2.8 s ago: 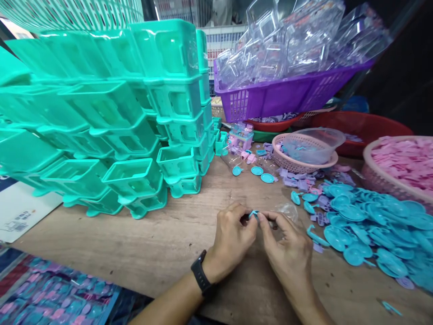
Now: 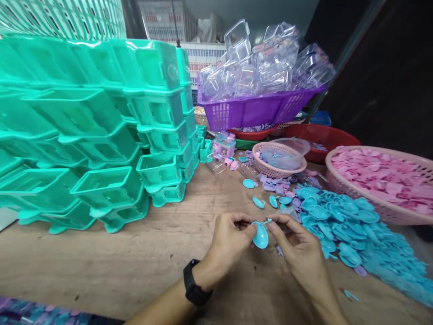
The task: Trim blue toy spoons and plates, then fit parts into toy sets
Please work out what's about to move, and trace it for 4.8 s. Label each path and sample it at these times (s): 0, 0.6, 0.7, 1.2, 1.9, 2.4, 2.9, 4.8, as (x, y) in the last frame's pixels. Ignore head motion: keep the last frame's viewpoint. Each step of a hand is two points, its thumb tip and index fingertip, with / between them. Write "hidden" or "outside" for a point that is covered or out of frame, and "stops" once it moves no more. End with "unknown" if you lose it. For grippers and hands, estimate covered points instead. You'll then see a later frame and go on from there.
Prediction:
blue oval toy plate: (260, 236) (266, 241) (274, 234) hidden hidden hidden hidden hidden
blue oval toy plate: (249, 183) (249, 183) (249, 183) (250, 187) (246, 228) (253, 236) hidden hidden
small white-handled trimming knife: hidden hidden hidden hidden (281, 238) (273, 245) (263, 254) hidden
left hand: (256, 226)/(260, 227) (262, 232)/(271, 240) (269, 223)/(270, 235) (246, 187)/(247, 187) (246, 224)/(245, 220) (249, 234)/(256, 231) (248, 240)/(260, 243) unknown
right hand: (268, 223)/(265, 221) (269, 230)/(263, 229) (281, 225)/(276, 223) (259, 222)/(251, 221) (269, 228)/(269, 222) (260, 234)/(259, 234) (258, 237)/(255, 238) unknown

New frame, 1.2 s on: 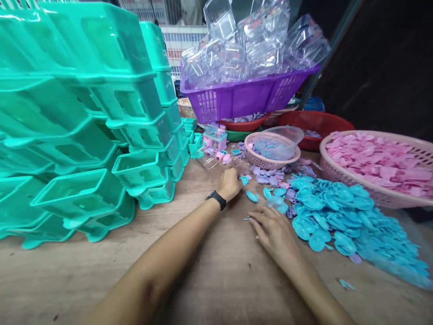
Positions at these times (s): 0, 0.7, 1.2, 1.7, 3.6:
blue oval toy plate: (244, 181) (239, 227) (246, 236) hidden hidden
small white-handled trimming knife: hidden (275, 234) (266, 244) (257, 254) hidden
left hand: (239, 182)/(240, 182) (239, 222)/(238, 218) (242, 233)/(249, 229) (240, 239)/(253, 241) unknown
right hand: (253, 217)/(246, 217) (262, 226)/(262, 218) (253, 233)/(252, 231) (250, 237)/(248, 237) unknown

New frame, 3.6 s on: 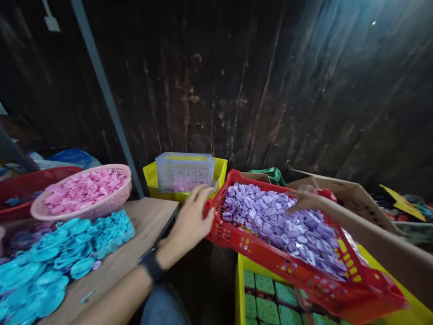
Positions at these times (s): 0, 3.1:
left hand: (208, 207)/(212, 190) (90, 225)/(82, 226)
right hand: (285, 214)/(278, 196) (113, 239)/(102, 225)

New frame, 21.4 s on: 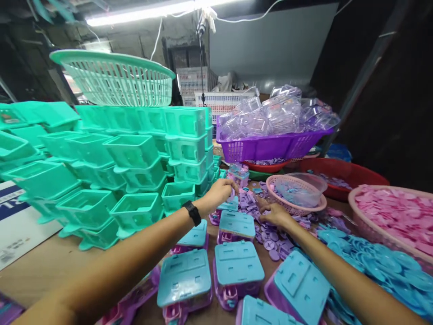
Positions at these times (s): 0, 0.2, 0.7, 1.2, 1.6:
small lilac plastic parts: hidden (218, 192) (230, 187) (245, 200) (249, 224)
left hand: (229, 194)/(238, 195) (224, 188)/(227, 193) (230, 186)/(222, 196) (219, 211)/(225, 200) (231, 211)/(223, 197)
right hand: (259, 218)/(259, 215) (253, 203)/(254, 205) (227, 193)/(230, 189) (242, 203)/(250, 207) (247, 228)/(248, 227)

